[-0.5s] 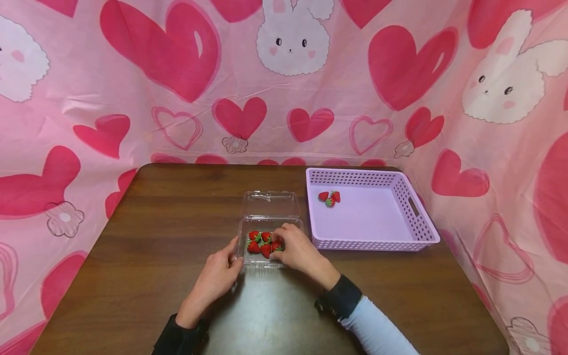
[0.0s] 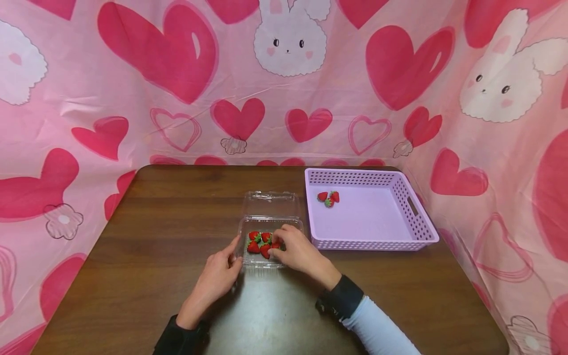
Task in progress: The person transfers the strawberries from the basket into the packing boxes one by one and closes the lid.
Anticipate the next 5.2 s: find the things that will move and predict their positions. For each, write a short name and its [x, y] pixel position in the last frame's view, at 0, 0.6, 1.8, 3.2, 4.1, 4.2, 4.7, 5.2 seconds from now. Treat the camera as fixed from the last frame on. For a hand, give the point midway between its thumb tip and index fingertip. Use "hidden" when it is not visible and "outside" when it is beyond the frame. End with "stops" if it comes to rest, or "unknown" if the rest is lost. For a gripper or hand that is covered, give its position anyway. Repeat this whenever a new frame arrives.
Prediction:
right hand: [270, 252] [276, 237] [306, 209] [325, 190] [326, 185] [325, 184] [324, 187] [324, 189]

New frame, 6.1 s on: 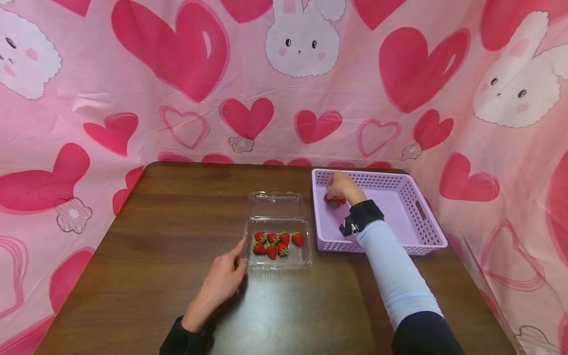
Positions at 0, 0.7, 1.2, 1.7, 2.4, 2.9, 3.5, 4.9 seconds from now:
red strawberry: [328, 198] [327, 199] [328, 198] [331, 195] [331, 194] [329, 197] [326, 203] [301, 231]
right hand: [329, 194] [330, 197] [331, 198] [333, 194] [333, 192] [331, 197] [326, 205] [299, 234]

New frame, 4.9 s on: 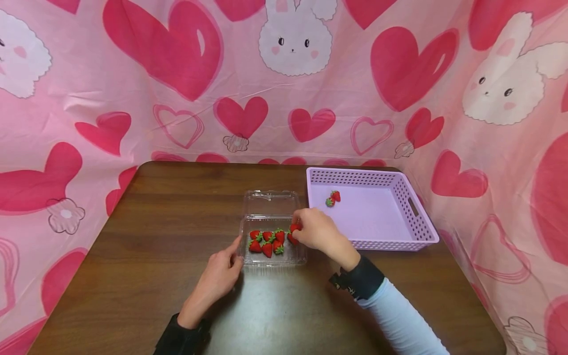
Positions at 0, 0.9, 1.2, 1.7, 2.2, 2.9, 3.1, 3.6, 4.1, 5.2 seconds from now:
red strawberry: [295, 228] [290, 239] [290, 241] stops
right hand: [292, 232] [289, 245] [289, 247] [288, 249] [288, 249] [293, 230] [296, 227] [307, 220] [317, 214] [332, 208]

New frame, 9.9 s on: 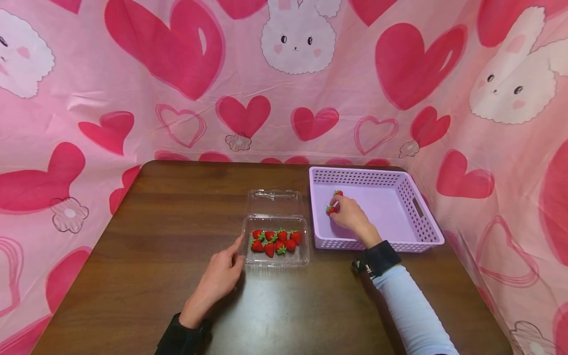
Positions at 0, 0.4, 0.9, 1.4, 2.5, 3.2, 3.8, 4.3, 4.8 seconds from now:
red strawberry: [331, 209] [332, 209] [332, 211] [332, 211] [330, 214] [325, 215] [315, 222] [309, 228] [298, 239]
right hand: [333, 212] [333, 213] [332, 214] [332, 214] [331, 217] [325, 219] [314, 226] [307, 232] [298, 244]

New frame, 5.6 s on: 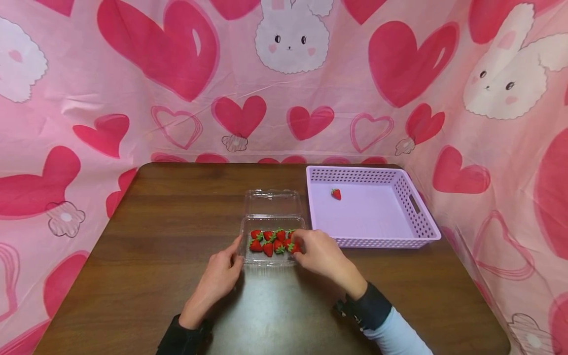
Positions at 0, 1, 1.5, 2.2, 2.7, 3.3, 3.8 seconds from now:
red strawberry: [294, 248] [281, 257] stops
right hand: [292, 251] [291, 258] [284, 257] [290, 243] [300, 229] [319, 210] [326, 203]

